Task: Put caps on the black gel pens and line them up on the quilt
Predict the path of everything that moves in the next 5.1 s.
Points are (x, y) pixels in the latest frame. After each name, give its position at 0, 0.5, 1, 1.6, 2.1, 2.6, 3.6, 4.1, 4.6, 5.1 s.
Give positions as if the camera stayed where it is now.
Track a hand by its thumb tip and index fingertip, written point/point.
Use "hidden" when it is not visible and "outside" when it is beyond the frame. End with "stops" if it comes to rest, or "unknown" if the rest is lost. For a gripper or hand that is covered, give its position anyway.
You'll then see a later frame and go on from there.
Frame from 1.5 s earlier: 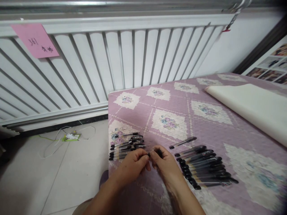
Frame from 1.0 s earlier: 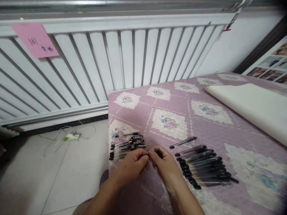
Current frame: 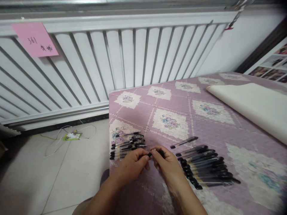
black gel pen: (148, 155) (147, 156) (134, 154) (134, 155) (134, 158) hidden hidden hidden hidden hidden
black gel pen: (184, 142) (184, 142) (184, 142) (184, 142) (184, 142) (184, 142) (168, 139) (158, 139) (149, 145) (140, 150)
clear and black pen cap: (161, 153) (166, 150) (152, 158) (147, 157) (142, 158) hidden hidden hidden hidden hidden
clear and black pen cap: (193, 139) (193, 139) (193, 139) (193, 139) (193, 139) (193, 139) (168, 131) (153, 131) (137, 140) (143, 136)
left hand: (149, 156)/(149, 164) (146, 158)/(146, 164) (136, 156)/(138, 157) (133, 166)/(134, 164) (131, 163)/(131, 161) (144, 163)/(142, 163) (144, 155)/(146, 159) (142, 148)/(142, 142) (143, 145)/(143, 142) (144, 148)/(146, 148)
right hand: (151, 148)/(150, 150) (159, 146)/(157, 144) (148, 159)/(145, 158) (147, 159)/(140, 152) (148, 159)/(142, 156) (166, 150)/(166, 144) (166, 150)/(162, 145) (165, 151)/(161, 144) (159, 149)/(154, 144) (153, 148)/(152, 145)

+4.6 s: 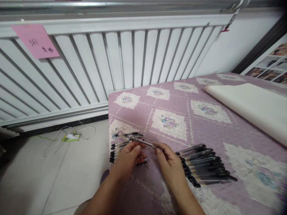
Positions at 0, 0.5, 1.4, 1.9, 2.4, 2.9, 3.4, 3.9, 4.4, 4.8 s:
black gel pen: (148, 144) (139, 149) (144, 153) (136, 152) (134, 151) (138, 151) stops
clear and black pen cap: (137, 140) (142, 136) (165, 141) (149, 151) (141, 154) hidden hidden hidden hidden hidden
left hand: (142, 145)/(143, 142) (144, 147)/(146, 147) (144, 154)/(148, 158) (137, 150)/(140, 150) (134, 148)/(139, 148) (138, 152)/(142, 152) (139, 153)/(141, 156) stops
right hand: (158, 148)/(153, 143) (152, 147)/(151, 145) (164, 141)/(165, 139) (148, 150)/(148, 147) (138, 157)/(135, 150) (149, 146)/(147, 150) (145, 148)/(144, 147) (146, 148)/(145, 147) (146, 149)/(145, 146) (146, 148)/(145, 148)

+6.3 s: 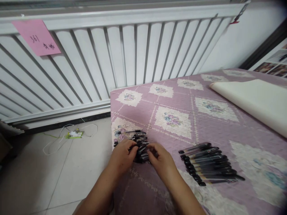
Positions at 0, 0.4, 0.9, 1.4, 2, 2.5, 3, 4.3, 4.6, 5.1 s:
black gel pen: (195, 148) (195, 148) (195, 148) (184, 144) (173, 140) (163, 138) (142, 141) (145, 148) (148, 150) (149, 153)
clear and black pen cap: hidden hidden hidden hidden (174, 134) (159, 129) (138, 130) (160, 146) (154, 151) (154, 151)
left hand: (135, 147)/(137, 148) (133, 149)/(135, 148) (139, 148)/(141, 147) (154, 153)/(158, 153) (150, 149)/(154, 150) (148, 148)/(150, 144) (144, 139)/(146, 138) (147, 150)/(150, 150) (147, 152)/(151, 154) (150, 154)/(154, 154)
right hand: (149, 151)/(146, 147) (152, 147)/(149, 146) (158, 148)/(154, 147) (183, 149)/(182, 144) (166, 152)/(163, 148) (168, 150)/(164, 141) (149, 157)/(144, 150) (157, 150)/(158, 139) (162, 145)/(159, 147) (156, 147)/(162, 159)

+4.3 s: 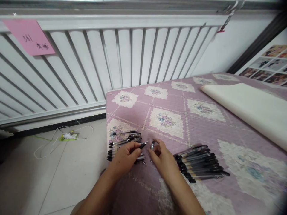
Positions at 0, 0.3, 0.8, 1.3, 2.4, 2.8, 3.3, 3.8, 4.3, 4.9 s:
black gel pen: (139, 148) (141, 150) (142, 152) (141, 151) (140, 151) (140, 151) (140, 151) (138, 151) (133, 153) (124, 156)
clear and black pen cap: (153, 145) (148, 150) stops
left hand: (141, 150)/(144, 149) (141, 152)/(145, 154) (144, 154)/(148, 153) (142, 153)/(145, 154) (141, 153)/(144, 154) (141, 154)/(143, 155) (140, 152)/(142, 154) (140, 154)/(143, 153) (138, 153)/(139, 157) (140, 166)/(141, 167)
right hand: (150, 149)/(152, 139) (155, 144)/(153, 147) (149, 147)/(155, 158) (148, 148)/(146, 147) (148, 150)/(148, 144) (148, 150)/(148, 148) (153, 145)/(152, 145) (146, 150)/(143, 148) (151, 145)/(149, 145) (148, 151)/(145, 151)

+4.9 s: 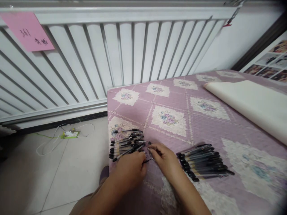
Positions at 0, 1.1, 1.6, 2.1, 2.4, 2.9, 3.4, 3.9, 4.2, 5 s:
black gel pen: hidden hidden hidden (171, 138) (146, 144) (149, 152) (142, 149) (140, 148) (141, 151) (143, 152)
clear and black pen cap: hidden hidden hidden (172, 130) (148, 135) (160, 147) (166, 143) (151, 146) (149, 152) (149, 152)
left hand: (143, 164)/(144, 165) (145, 165)/(146, 167) (148, 157)/(149, 159) (149, 150)/(152, 146) (147, 144)/(150, 146) (151, 156)/(154, 156) (145, 151)/(148, 154) (142, 148)/(145, 151) (144, 152)/(147, 153) (145, 154)/(148, 155)
right hand: (151, 149)/(148, 149) (170, 148)/(168, 146) (179, 152)/(181, 149) (160, 153)/(158, 150) (139, 167)/(135, 165) (154, 146)/(155, 145) (164, 139)/(166, 133) (151, 148)/(149, 143) (155, 145)/(158, 158) (152, 147)/(153, 154)

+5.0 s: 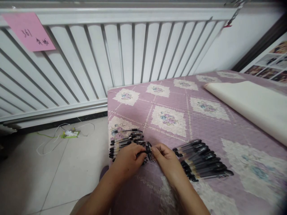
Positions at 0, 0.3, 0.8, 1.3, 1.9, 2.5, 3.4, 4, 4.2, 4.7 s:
black gel pen: (143, 152) (143, 151) (143, 152) (142, 152) (139, 153) (123, 162) hidden hidden hidden hidden
black gel pen: hidden hidden hidden hidden hidden hidden hidden (174, 138) (168, 139) (155, 140)
left hand: (145, 153)/(148, 154) (144, 153)/(147, 154) (144, 153)/(146, 155) (142, 153)/(144, 155) (142, 153)/(143, 158) (144, 162)/(144, 164) (146, 156)/(145, 158) (145, 153)/(146, 156) (146, 153)/(148, 155) (146, 145)/(146, 140)
right hand: (151, 147)/(152, 154) (151, 148)/(150, 144) (150, 148)/(150, 148) (154, 147)/(153, 148) (158, 146)/(155, 146) (154, 152)/(150, 152) (171, 148)/(171, 146) (165, 148)/(165, 146) (165, 148)/(160, 144) (160, 148)/(156, 145)

